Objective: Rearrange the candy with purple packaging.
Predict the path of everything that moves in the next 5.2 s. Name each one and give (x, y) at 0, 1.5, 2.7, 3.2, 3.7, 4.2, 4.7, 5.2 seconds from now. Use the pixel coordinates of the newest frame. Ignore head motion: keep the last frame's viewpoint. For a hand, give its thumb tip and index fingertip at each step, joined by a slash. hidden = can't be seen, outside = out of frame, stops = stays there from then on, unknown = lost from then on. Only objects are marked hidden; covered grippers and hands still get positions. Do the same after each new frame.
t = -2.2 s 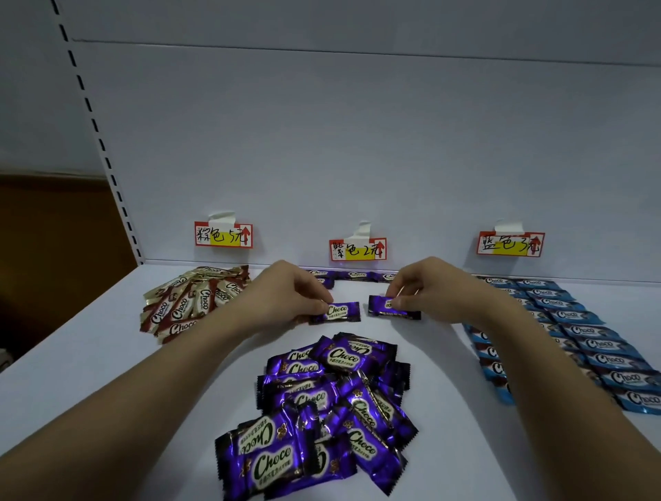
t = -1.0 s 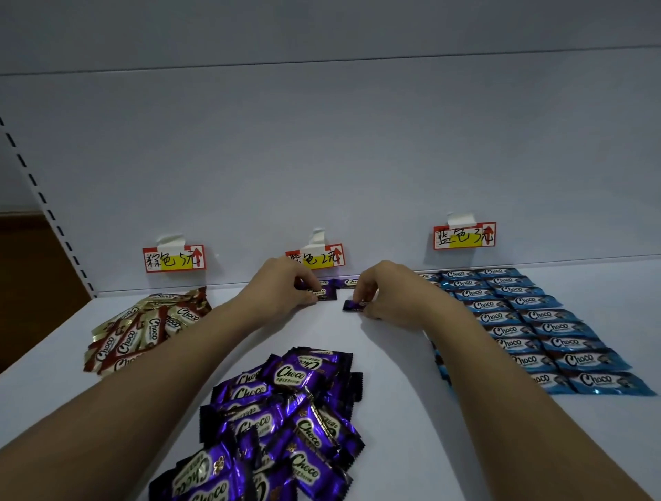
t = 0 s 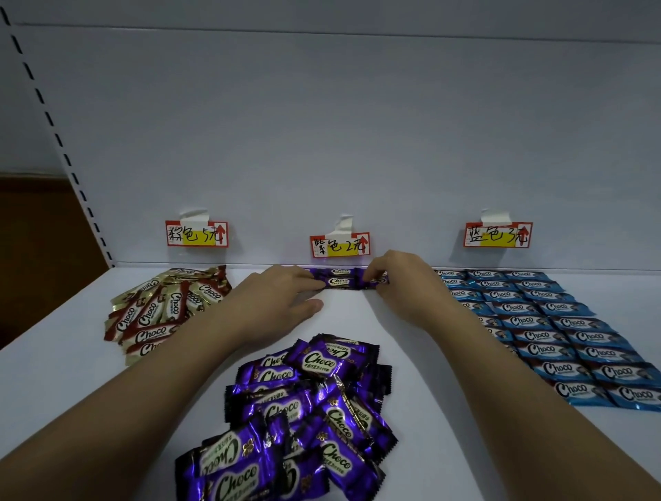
purple Choco candy: hidden (316, 315) (286, 316) (296, 303) (299, 292) (300, 294) hidden hidden
purple Choco candy: hidden hidden (354, 315) (348, 309) (339, 290) stops
left hand: (324, 296)/(332, 275) (303, 327)/(308, 318) (287, 310)/(293, 304) (292, 303)/(301, 299) (292, 292)/(304, 287) (292, 292)/(303, 286) (318, 309)/(327, 305) (321, 370)/(331, 352)
right hand: (383, 283)/(362, 278) (342, 321)/(338, 327) (355, 310)/(362, 300) (350, 311)/(340, 307) (340, 291)/(326, 287) (338, 290)/(321, 288) (341, 276)/(331, 277) (343, 277)/(339, 283)

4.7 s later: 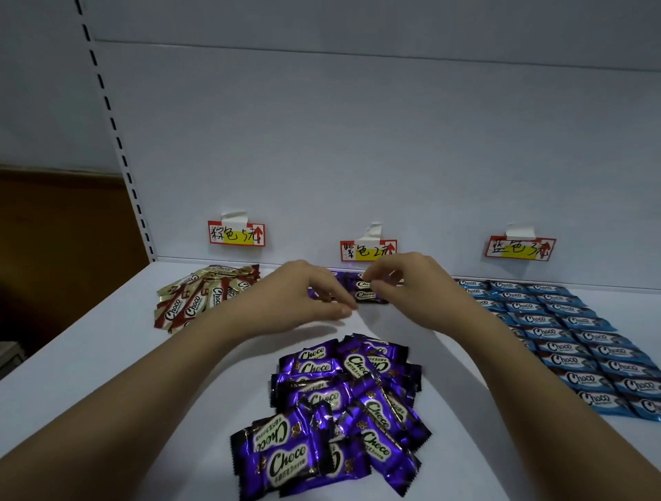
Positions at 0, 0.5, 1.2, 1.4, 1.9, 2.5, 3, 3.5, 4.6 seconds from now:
purple Choco candy: (358, 367) (359, 366) (331, 284) (333, 294) (332, 313) (331, 320) (324, 311) stops
purple Choco candy: hidden hidden (370, 347) (371, 348) (398, 317) (409, 293) (408, 297) hidden hidden
left hand: (353, 310)/(361, 306) (359, 365)/(367, 350) (327, 290)/(324, 280) (333, 298)/(330, 289) (330, 306)/(335, 300) (331, 324)/(340, 313) (321, 312)/(330, 306) (321, 309)/(327, 302) (310, 342)/(317, 341)
right hand: (372, 279)/(362, 280) (376, 280)/(371, 286) (380, 355)/(370, 341) (380, 358)/(371, 344) (403, 316)/(402, 319) (406, 300)/(400, 291) (401, 304)/(389, 295) (387, 329)/(370, 319) (390, 349)/(382, 342)

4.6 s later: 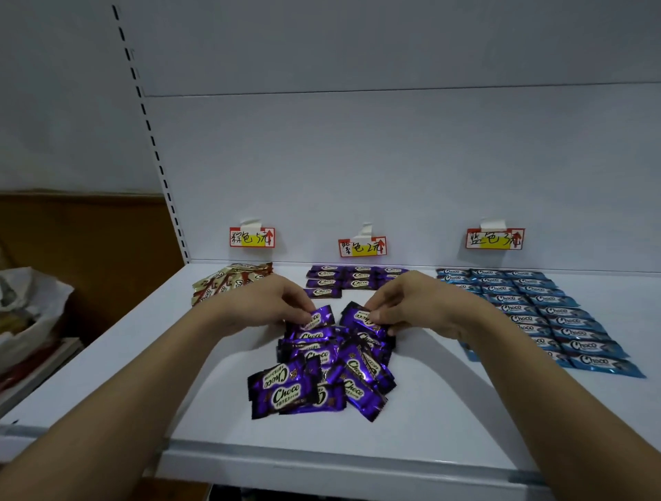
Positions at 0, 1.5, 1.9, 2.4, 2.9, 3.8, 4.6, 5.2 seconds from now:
purple Choco candy: (311, 320) (363, 291) stops
purple Choco candy: (364, 317) (403, 291) (399, 292) (397, 289) hidden hidden hidden hidden
purple Choco candy: hidden hidden hidden hidden (315, 333) (320, 298) stops
purple Choco candy: hidden (364, 322) (364, 322) (364, 322) (365, 320) (370, 311) (361, 303) (358, 302)
left hand: (309, 316)/(315, 316) (366, 293)/(371, 283) (364, 294)/(369, 285) (360, 278)/(367, 273) (321, 328)/(329, 326) (323, 290)/(330, 288) (323, 307)/(333, 301) (325, 303)/(332, 296)
right hand: (371, 320)/(366, 315) (405, 296)/(397, 289) (394, 296)/(386, 290) (378, 287)/(375, 287) (361, 323)/(358, 313) (372, 312)/(374, 305) (358, 306)/(351, 300) (351, 296)/(347, 293)

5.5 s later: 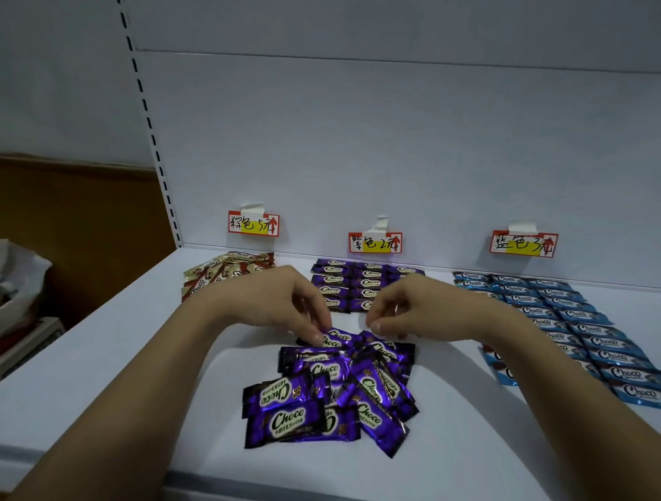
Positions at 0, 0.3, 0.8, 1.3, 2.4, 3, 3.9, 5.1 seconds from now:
purple Choco candy: (329, 340) (327, 321) (341, 328) (318, 318) (320, 319) (320, 319) (320, 319) hidden
purple Choco candy: (382, 348) (381, 344) (419, 280) (418, 310) hidden hidden hidden (410, 312)
purple Choco candy: hidden hidden hidden hidden hidden hidden (250, 334) (358, 352)
purple Choco candy: hidden hidden hidden hidden hidden (282, 355) (364, 342) (410, 343)
pile of purple Choco candies: (333, 391) (333, 391) (333, 391) (333, 391) (351, 389) (219, 375) (211, 381) (211, 381)
left hand: (328, 340)/(333, 329) (327, 321)/(329, 315) (337, 325)/(342, 321) (319, 313)/(326, 307) (410, 401)/(407, 340) (250, 357)/(267, 325) (248, 327)/(244, 320) (354, 356)/(369, 337)
right hand: (369, 326)/(366, 329) (369, 328)/(370, 330) (413, 276)/(414, 272) (410, 304)/(412, 305) (394, 350)/(383, 350) (298, 339)/(298, 349) (366, 336)/(366, 328) (404, 344)/(399, 331)

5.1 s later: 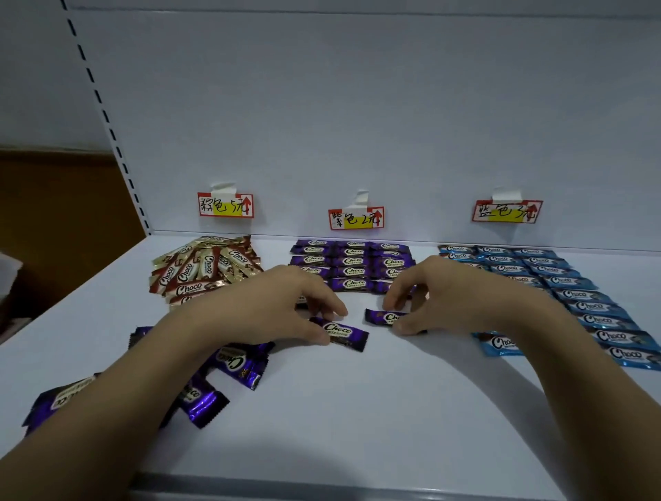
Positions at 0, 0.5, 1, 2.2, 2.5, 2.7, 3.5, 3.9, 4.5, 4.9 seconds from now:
purple Choco candy: (339, 333) (357, 297) stops
purple Choco candy: (393, 319) (412, 293) (404, 303) (397, 300) (401, 299) stops
purple Choco candy: hidden hidden hidden hidden hidden (233, 353) (258, 235) (314, 296) (312, 329) (310, 329)
purple Choco candy: hidden hidden hidden hidden hidden hidden (294, 282) (404, 292) (408, 301) (379, 311)
left hand: (335, 337)/(350, 315) (357, 303)/(365, 282) (318, 309)/(327, 290) (326, 296)/(328, 286) (247, 357)/(261, 337) (236, 364)/(241, 348) (251, 244)/(249, 228) (305, 298)/(311, 285) (313, 320)/(320, 314) (321, 296)/(330, 288)
right hand: (387, 321)/(382, 308) (410, 297)/(404, 284) (395, 307)/(384, 292) (371, 283)/(366, 281) (278, 305)/(268, 308) (251, 297)/(236, 304) (294, 280)/(298, 285) (401, 287)/(403, 287) (403, 295)/(402, 296) (382, 306)/(378, 304)

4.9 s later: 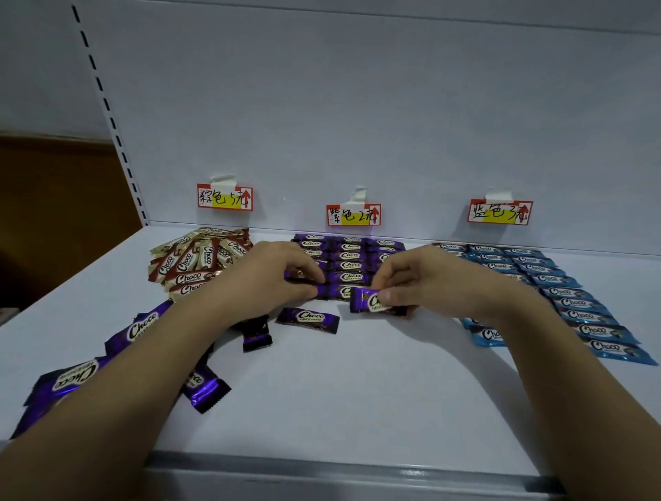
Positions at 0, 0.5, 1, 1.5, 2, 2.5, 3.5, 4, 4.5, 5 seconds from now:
purple Choco candy: (309, 319) (309, 319) (309, 319) (305, 315) (302, 303) stops
purple Choco candy: (377, 302) (421, 256) (409, 278) (364, 301) (355, 308) stops
purple Choco candy: hidden hidden hidden hidden hidden (238, 317) (235, 315) (312, 324) (311, 337) (287, 319)
purple Choco candy: (199, 383) (199, 383) (199, 383) (199, 383) (199, 383) (199, 383) (280, 282) (413, 295) (411, 317) (399, 310)
left hand: (320, 288)/(328, 280) (321, 288)/(331, 281) (326, 287)/(335, 282) (305, 321)/(318, 310) (302, 311)/(309, 299) (280, 224)/(288, 223) (210, 314)/(218, 304) (294, 318)/(306, 311) (301, 344)/(313, 327) (282, 330)/(289, 316)
right hand: (379, 297)/(375, 296) (420, 250)/(422, 252) (405, 274)/(405, 274) (362, 296)/(363, 293) (351, 300)/(354, 300) (324, 278)/(320, 284) (284, 276)/(283, 277) (407, 286)/(408, 286) (398, 301)/(395, 304) (372, 308)/(362, 302)

